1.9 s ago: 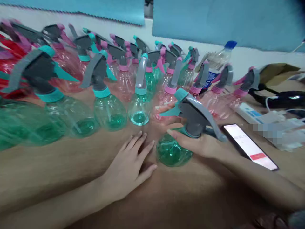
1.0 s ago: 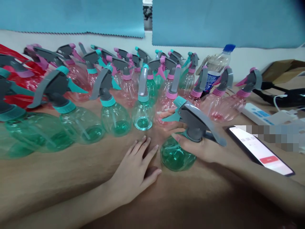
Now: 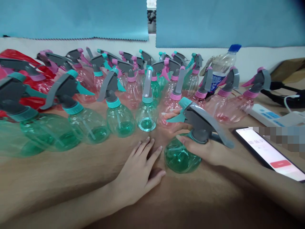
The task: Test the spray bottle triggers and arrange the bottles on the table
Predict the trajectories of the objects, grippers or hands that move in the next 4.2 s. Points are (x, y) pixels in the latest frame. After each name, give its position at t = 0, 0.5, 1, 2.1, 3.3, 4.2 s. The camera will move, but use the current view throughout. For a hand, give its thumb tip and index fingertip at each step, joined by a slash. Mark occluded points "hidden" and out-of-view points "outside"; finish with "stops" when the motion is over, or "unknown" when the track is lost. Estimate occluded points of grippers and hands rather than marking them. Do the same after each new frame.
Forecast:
right hand: (179, 136)/(167, 122) (179, 137)/(171, 136) (179, 136)/(168, 128) (183, 140)/(183, 147) (176, 138)/(165, 113) (176, 138)/(167, 115)

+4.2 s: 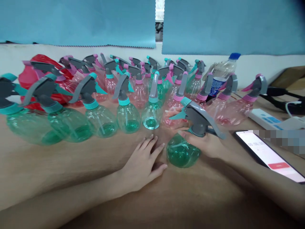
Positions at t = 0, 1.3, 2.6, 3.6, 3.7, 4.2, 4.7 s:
right hand: (177, 132)/(170, 112) (181, 131)/(179, 134) (179, 132)/(165, 121) (178, 132)/(166, 116) (178, 132)/(166, 117) (178, 131)/(166, 126) (182, 131)/(178, 135)

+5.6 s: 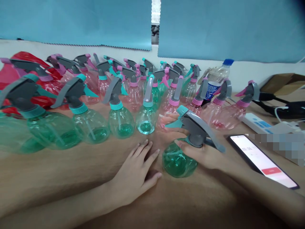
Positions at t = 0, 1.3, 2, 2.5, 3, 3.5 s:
green spray bottle with gray and teal trigger: (184, 149) (184, 149) (184, 150) (186, 153) (148, 169) (98, 189)
left hand: (160, 175)/(159, 151) (160, 175)/(159, 151) (160, 174)/(158, 151) (160, 174)/(158, 151) (156, 182)/(162, 152) (101, 221)/(95, 172)
right hand: (176, 140)/(163, 116) (177, 143)/(167, 121) (181, 143)/(176, 130) (181, 148)/(174, 140) unknown

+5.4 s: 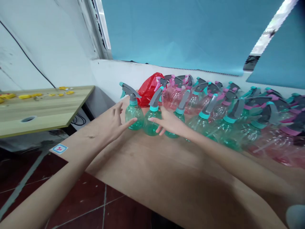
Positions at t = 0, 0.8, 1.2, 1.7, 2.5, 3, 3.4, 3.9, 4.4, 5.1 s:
green spray bottle with gray and teal trigger: (153, 118) (231, 162) outside outside outside outside outside outside outside outside
left hand: (136, 119)/(123, 102) (228, 186)/(223, 144) (281, 199)/(275, 156) outside (269, 186)/(257, 163) (264, 185)/(256, 164) stops
right hand: (148, 119)/(154, 110) (242, 172)/(218, 145) outside/(288, 161) outside outside outside outside outside outside outside

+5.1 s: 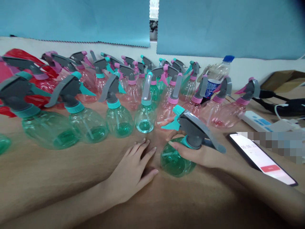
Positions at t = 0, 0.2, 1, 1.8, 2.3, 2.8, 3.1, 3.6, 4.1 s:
left hand: (157, 171)/(156, 149) (157, 171)/(156, 149) (156, 170)/(157, 149) (139, 155)/(153, 148) (135, 156)/(152, 150) (142, 159)/(155, 149) (151, 164)/(157, 151) stops
right hand: (170, 143)/(165, 137) (168, 144)/(169, 141) (180, 144)/(178, 134) (174, 145)/(165, 123) (174, 145)/(166, 123) (175, 144)/(167, 123) (174, 144)/(165, 119) (174, 144)/(167, 121) (176, 141)/(180, 144)

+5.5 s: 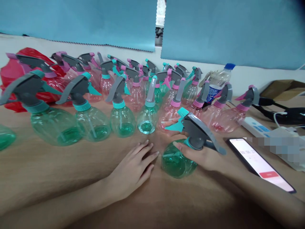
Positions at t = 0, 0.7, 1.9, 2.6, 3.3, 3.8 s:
right hand: (174, 145)/(168, 124) (176, 142)/(173, 150) (171, 145)/(166, 142) (178, 145)/(173, 140) (171, 143)/(164, 132) (171, 144)/(165, 135)

